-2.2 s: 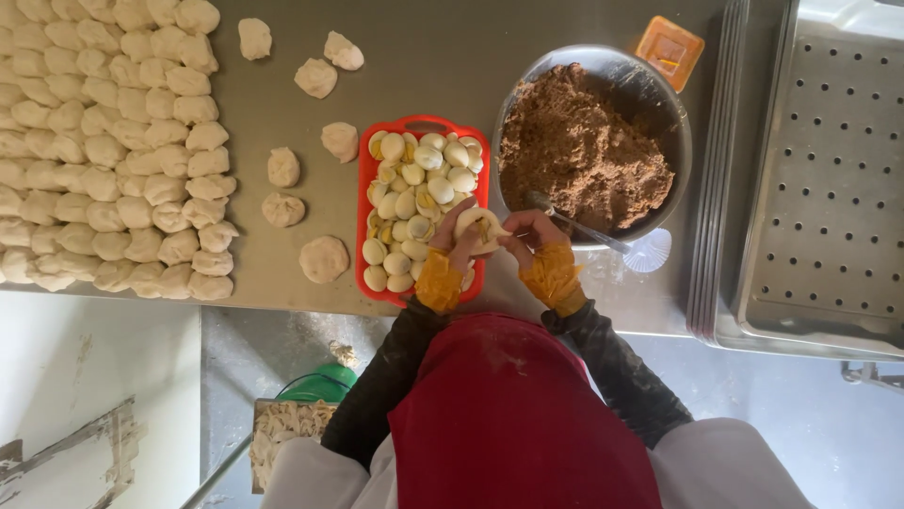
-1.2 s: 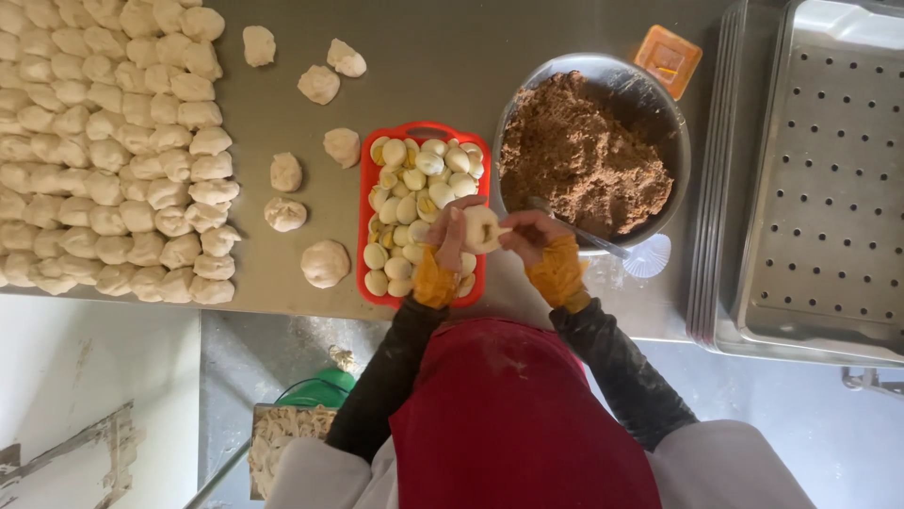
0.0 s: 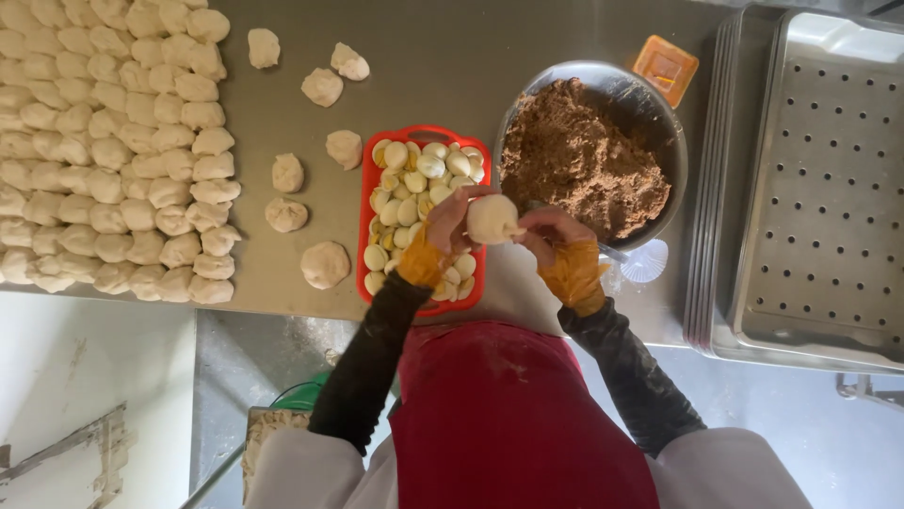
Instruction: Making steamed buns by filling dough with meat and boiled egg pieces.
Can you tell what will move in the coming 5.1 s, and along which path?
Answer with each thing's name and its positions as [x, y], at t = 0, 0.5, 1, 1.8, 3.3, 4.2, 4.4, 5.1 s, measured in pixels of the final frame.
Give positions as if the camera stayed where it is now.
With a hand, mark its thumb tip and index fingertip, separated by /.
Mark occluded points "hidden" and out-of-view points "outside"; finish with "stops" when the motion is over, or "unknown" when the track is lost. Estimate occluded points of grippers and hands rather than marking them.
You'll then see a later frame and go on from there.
filled dough bun: [493, 219] [487, 225] [466, 243] [411, 287] [659, 354] [610, 306] [580, 292] [589, 284]
white paper liner: hidden hidden hidden hidden [625, 247] [580, 292] [574, 281] [589, 287]
left hand: [474, 201]/[490, 206] [485, 210]/[498, 208] [473, 230]/[484, 222] [407, 287]/[404, 257] [616, 236]/[597, 221] [538, 278]/[531, 277] [532, 278]/[527, 276] [579, 297]/[572, 261]
right hand: [513, 240]/[516, 227] [500, 243]/[496, 231] [481, 252]/[482, 240] [439, 278]/[421, 275] [676, 355]/[648, 341] [609, 313]/[613, 290] [573, 302]/[577, 281] [600, 295]/[592, 277]

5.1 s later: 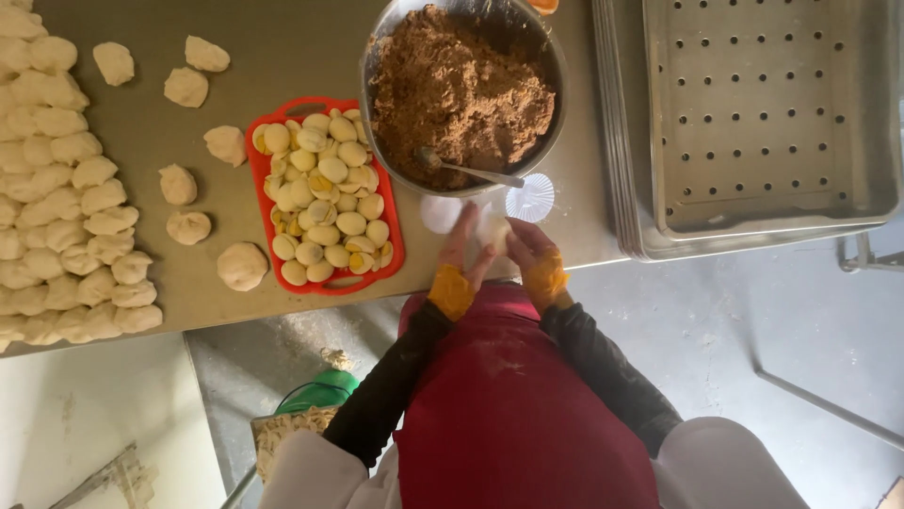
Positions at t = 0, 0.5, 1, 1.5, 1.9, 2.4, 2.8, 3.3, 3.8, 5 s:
filled dough bun: [490, 228] [499, 239] [575, 224] [659, 205] [679, 208] [690, 214] [715, 200] [722, 219] stops
white paper liner: [489, 230] [497, 241] [590, 227] [676, 201] [696, 210] [695, 218] [708, 219] [728, 220] stops
white paper liner: [441, 213] [441, 213] [441, 213] [441, 213] [441, 213] [441, 213] [441, 213] [441, 213] [441, 213] [548, 235]
left hand: [489, 244]/[473, 211] [485, 240]/[492, 219] [543, 217]/[566, 204] [606, 198]/[621, 187] [666, 197]/[662, 183] [696, 202]/[677, 177] [708, 260]/[724, 212] [575, 301]/[577, 280] [284, 283]/[274, 273] [477, 264]/[483, 248]
right hand: [512, 237]/[504, 221] [533, 239]/[540, 208] [587, 239]/[594, 216] [677, 227]/[688, 208] [740, 231]/[753, 224] [691, 321]/[692, 321] [626, 376]/[629, 375] [616, 356]/[616, 351] [572, 294]/[563, 281] [549, 247]/[568, 244]

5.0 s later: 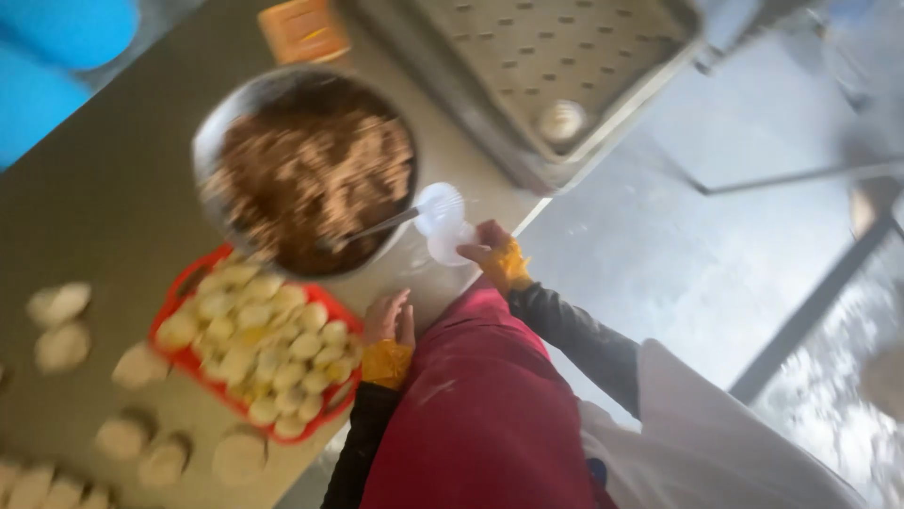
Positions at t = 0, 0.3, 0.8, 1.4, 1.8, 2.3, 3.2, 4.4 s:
flattened round of dough: [239, 457] [239, 457] [239, 457] [239, 457] [239, 457] [239, 457] [274, 382] [402, 284]
white paper liner: [451, 242] [467, 200] [456, 209] [464, 226] stops
left hand: [406, 306]/[402, 288] [424, 259]/[415, 234] [441, 227]/[428, 211] [447, 243]/[418, 231] [405, 302]/[397, 300] [215, 459]/[201, 469] [262, 392]/[286, 363] [422, 308]/[417, 279]
right hand: [460, 249]/[474, 237] [473, 215]/[485, 208] [459, 236]/[450, 224] [473, 248]/[472, 229] [480, 253]/[478, 235] [405, 318]/[399, 301] [265, 368]/[252, 351] [383, 273]/[380, 270]

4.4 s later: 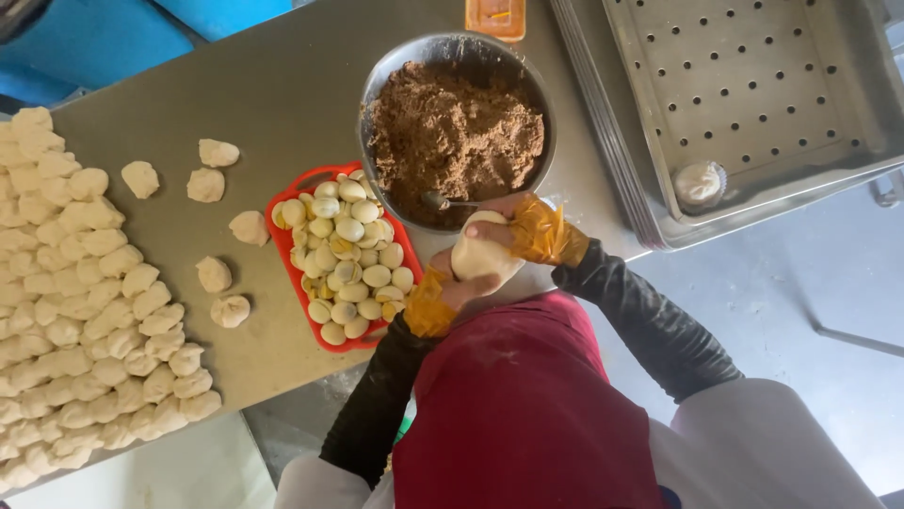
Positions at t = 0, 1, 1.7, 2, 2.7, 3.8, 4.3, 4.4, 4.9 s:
flattened round of dough: [486, 250] [443, 245] [462, 269] [468, 271] [433, 249] [422, 231] stops
metal spoon: [470, 204] [470, 204] [470, 204] [470, 204] [480, 198] [465, 180] [479, 189] [481, 192] [489, 210]
left hand: [493, 280]/[499, 253] [409, 246]/[436, 232] [441, 264]/[469, 261] [449, 258]/[485, 256] [440, 266]/[435, 250] [392, 260]/[395, 252] [419, 248]/[422, 243] [418, 246]/[421, 242] [414, 239]/[419, 238]
right hand: [475, 233]/[470, 231] [458, 237]/[444, 225] [479, 252]/[464, 234] [476, 256]/[465, 240] [515, 197]/[520, 183] [508, 206]/[489, 175] [519, 231]/[496, 187] [519, 232]/[496, 189] [521, 233]/[497, 207]

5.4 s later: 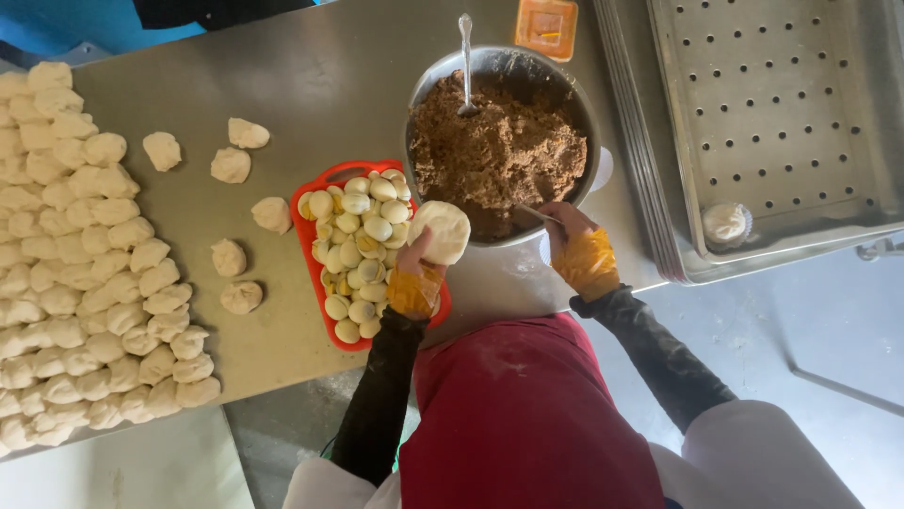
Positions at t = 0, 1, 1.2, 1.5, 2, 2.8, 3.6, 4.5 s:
flattened round of dough: [439, 233] [429, 240] [430, 238] [428, 238] [466, 207] [468, 205] [402, 275] [357, 324]
metal spoon: [535, 213] [520, 208] [517, 211] [520, 217] [523, 196] [531, 219] [494, 220] [504, 223]
left hand: [425, 245]/[430, 241] [390, 257]/[400, 250] [400, 255]/[411, 247] [428, 237]/[439, 228] [445, 203]/[459, 194] [450, 205]/[462, 193] [396, 278]/[399, 258] [358, 326]/[352, 301]
right hand: [544, 223]/[539, 212] [557, 223]/[529, 201] [551, 218]/[525, 203] [543, 216]/[535, 207] [553, 219]/[543, 205] [568, 231]/[546, 213] [487, 250]/[480, 231] [370, 315]/[367, 295]

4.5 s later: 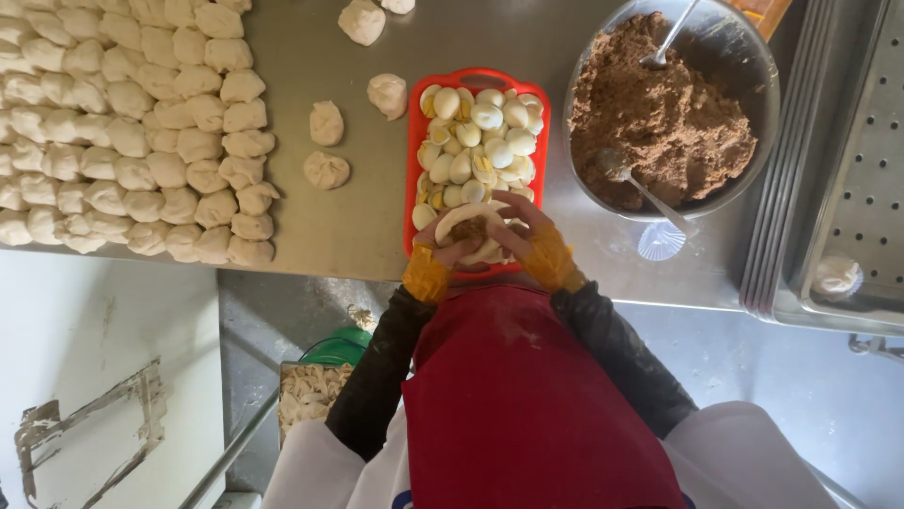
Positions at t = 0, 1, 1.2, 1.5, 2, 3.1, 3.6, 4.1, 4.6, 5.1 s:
flattened round of dough: [472, 233] [434, 222] [440, 217] [457, 205] [477, 195] [481, 199] [479, 193] [487, 203] stops
boiled egg piece: hidden [475, 168] [491, 167] [498, 172] [481, 178] [480, 187] [479, 181] [488, 193] hidden hidden
left hand: [472, 236]/[470, 209] [431, 216]/[437, 208] [434, 210]/[442, 202] [452, 191]/[463, 189] [479, 192]/[479, 174] [480, 206]/[479, 182] [477, 188]/[484, 175] [492, 197]/[496, 178] [493, 202]/[502, 183] [499, 210]/[502, 177]
right hand: [495, 229]/[495, 208] [472, 174]/[474, 163] [490, 169]/[491, 159] [518, 167]/[510, 163] [499, 184]/[494, 172] [505, 184]/[504, 174] [496, 201]/[493, 191] [522, 204]/[519, 189] [518, 201]/[515, 187] [504, 204]/[503, 184]

